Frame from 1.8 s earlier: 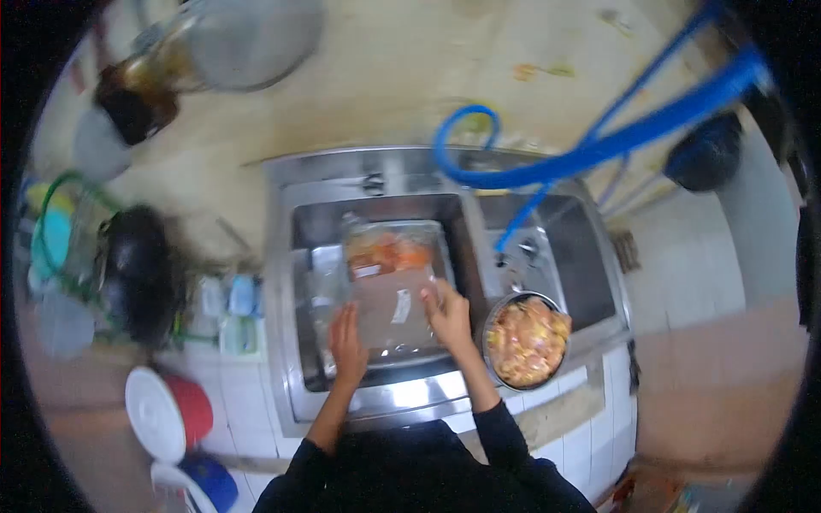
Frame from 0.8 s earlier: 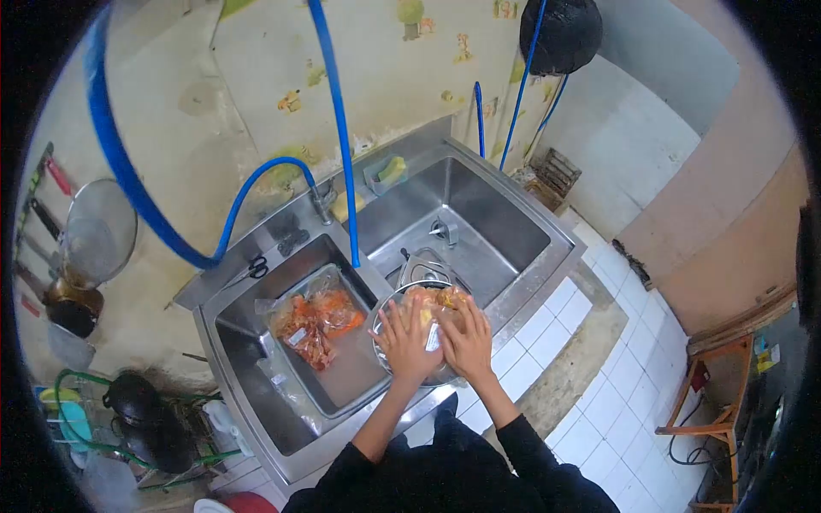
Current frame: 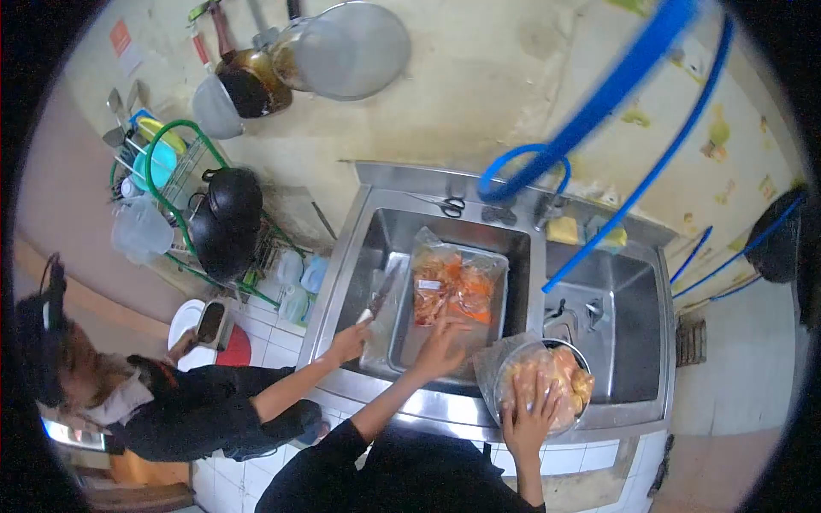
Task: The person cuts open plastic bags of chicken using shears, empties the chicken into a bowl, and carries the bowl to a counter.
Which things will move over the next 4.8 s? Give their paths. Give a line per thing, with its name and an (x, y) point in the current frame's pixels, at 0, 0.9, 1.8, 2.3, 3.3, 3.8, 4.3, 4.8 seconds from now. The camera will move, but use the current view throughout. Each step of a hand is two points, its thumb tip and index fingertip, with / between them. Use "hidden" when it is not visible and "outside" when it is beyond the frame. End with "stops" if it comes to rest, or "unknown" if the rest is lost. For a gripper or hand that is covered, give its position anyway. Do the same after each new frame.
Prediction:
empty clear plastic bag with white label: (523, 380) (512, 373) (517, 383) (539, 401) (564, 393) stops
empty clear plastic bag with white label: (381, 331) (375, 282) (375, 233) (558, 371) (555, 410) (551, 407) (556, 407) (555, 401)
left hand: (462, 353)/(469, 325) (387, 287)/(383, 269) (375, 242)/(374, 238) (564, 387)/(566, 367) (554, 414)/(573, 365) (555, 412)/(569, 360) (548, 425)/(553, 381) (535, 443)/(552, 389)
right hand: (510, 404)/(519, 381) (505, 401)/(516, 381) (506, 408)/(515, 386) (540, 415)/(565, 399) (581, 395)/(598, 375) (560, 381)/(577, 357) (556, 391)/(572, 359) (553, 409)/(560, 371)

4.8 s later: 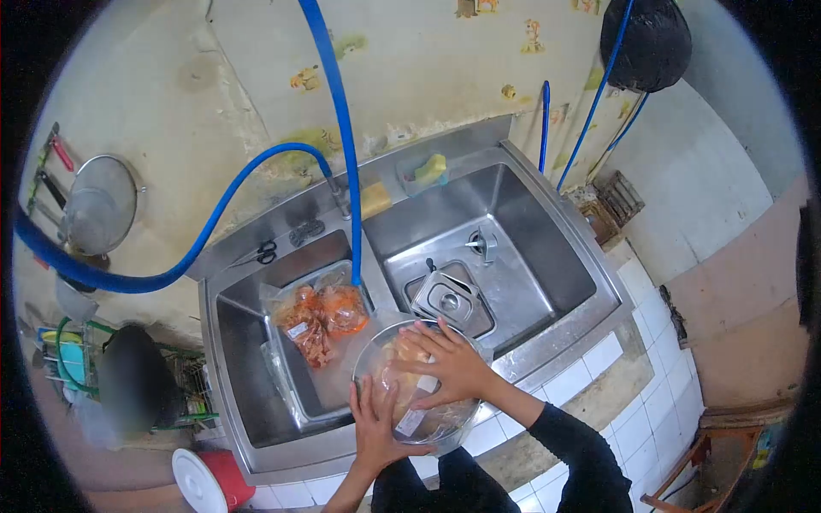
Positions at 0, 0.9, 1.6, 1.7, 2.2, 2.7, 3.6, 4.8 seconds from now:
round metal bowl of raw chicken: (416, 381) (415, 378) (414, 377) (415, 377) (414, 382) (411, 381) (389, 395) (382, 402)
empty clear plastic bag with white label: (421, 378) (420, 373) (418, 374) (419, 372) (418, 376) (419, 376) (402, 394) (401, 399)
empty clear plastic bag with white label: (413, 398) (412, 391) (407, 391) (407, 390) (409, 389) (407, 390) (391, 406) (388, 413)
left hand: (433, 443)/(398, 387) (409, 420)/(369, 397) (379, 414)/(385, 412) (380, 412)/(385, 412) (390, 429)/(393, 435) (390, 425)/(387, 426) (357, 435)/(343, 428) (356, 441)/(336, 442)
right hand: (417, 406)/(397, 363) (416, 398)/(398, 359) (417, 387)/(399, 355) (418, 387)/(396, 354) (371, 380)/(350, 350) (380, 379)/(355, 347) (368, 382)/(353, 338) (373, 388)/(355, 342)

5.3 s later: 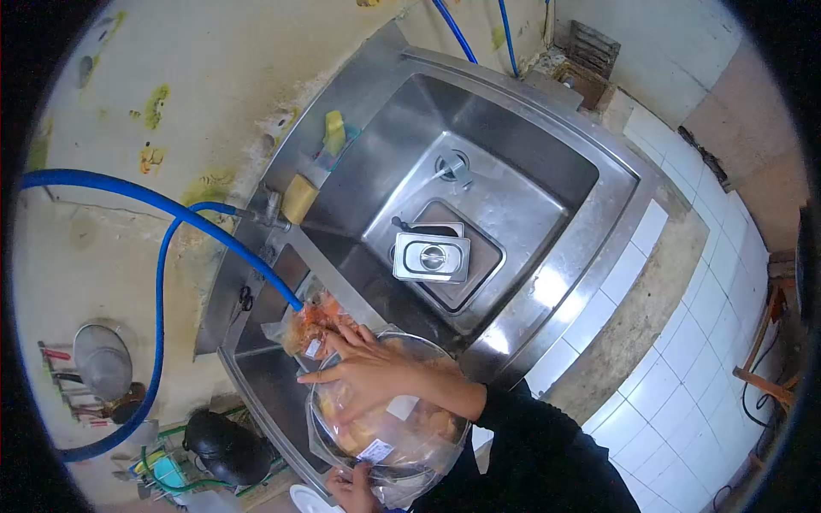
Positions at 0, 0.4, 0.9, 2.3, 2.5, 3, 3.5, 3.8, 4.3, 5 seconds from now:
round metal bowl of raw chicken: (389, 407) (393, 402) (393, 396) (399, 392) (398, 391) (399, 391) (399, 388) (400, 388) (402, 390) (396, 396)
empty clear plastic bag with white label: (393, 409) (395, 404) (395, 396) (399, 391) stops
empty clear plastic bag with white label: (384, 430) (386, 426) (385, 418) (389, 412) stops
left hand: (364, 466)/(356, 464) (365, 462)/(362, 463) (357, 456)/(335, 460) (357, 448)/(334, 454) (353, 449)/(332, 456) (355, 449)/(333, 454) (357, 444)/(335, 451) (358, 442)/(337, 451) (364, 440)/(374, 460) (360, 447)/(369, 463)
right hand: (344, 419)/(307, 377) (347, 416)/(310, 376) (350, 408)/(310, 368) (354, 407)/(312, 363) (352, 403)/(311, 362) (353, 401)/(309, 363) (353, 399)/(311, 361) (354, 398)/(313, 359) (356, 404)/(312, 362) (354, 410)/(309, 369)

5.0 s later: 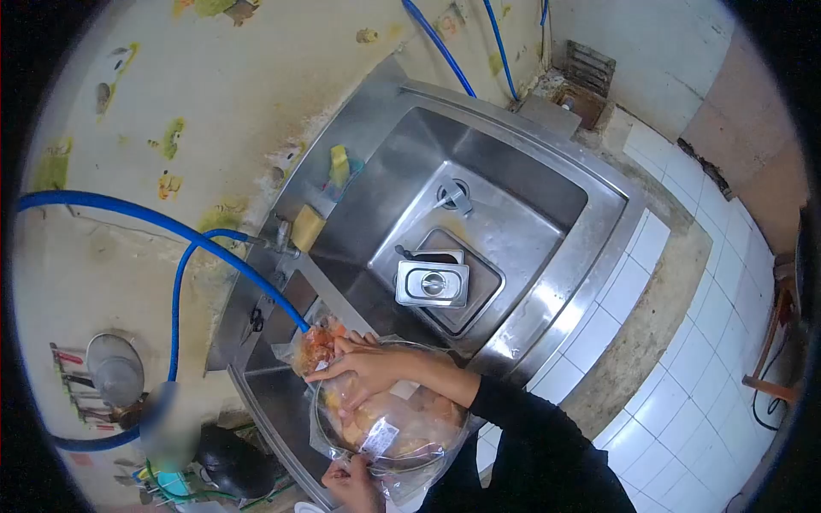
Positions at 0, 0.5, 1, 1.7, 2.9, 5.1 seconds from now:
round metal bowl of raw chicken: (390, 408) (386, 418) (378, 423) (344, 458) (368, 427) hidden
empty clear plastic bag with white label: (395, 401) (393, 416) (392, 416) (327, 426) hidden hidden
empty clear plastic bag with white label: (385, 422) (387, 433) (387, 431) (328, 437) hidden hidden
left hand: (358, 455)/(366, 470) (380, 464)/(376, 468) (390, 455)/(400, 458) (334, 450)/(340, 439) (359, 439)/(345, 428) unknown
right hand: (352, 421)/(313, 383) (351, 434)/(316, 403) (340, 433)/(309, 402) (338, 435)/(306, 421) (424, 381)/(437, 383) unknown

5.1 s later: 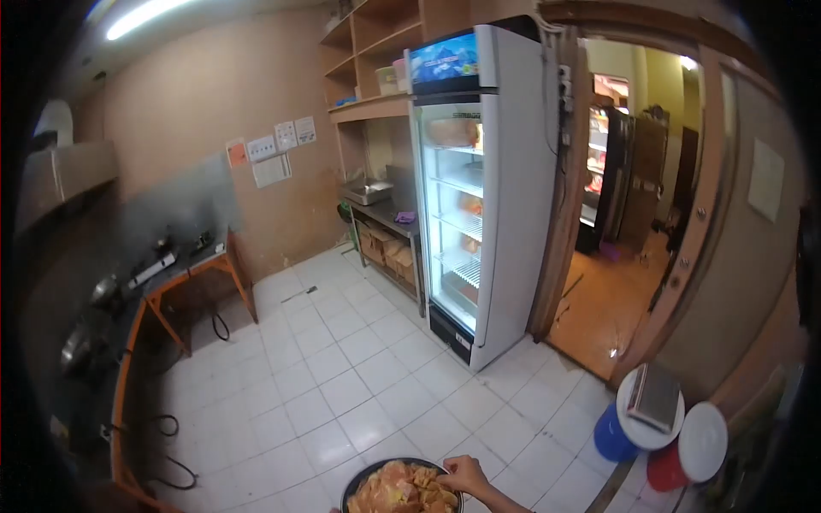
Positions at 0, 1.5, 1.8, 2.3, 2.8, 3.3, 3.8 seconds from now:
round metal bowl of raw chicken: (402, 494) (396, 189) (423, 185) (422, 187) (422, 184) hidden hidden
left hand: outside/(341, 508) (383, 207)/(383, 204) (410, 199)/(410, 197) (410, 199)/(410, 197) (410, 211)/(414, 214) (436, 319)/(440, 323) (496, 430)/(499, 432)
right hand: (440, 478)/(455, 475) (415, 208)/(417, 211) (440, 200)/(443, 203) (438, 199)/(439, 201) (396, 249)/(399, 253) (384, 350)/(387, 351) (368, 493)/(367, 499)

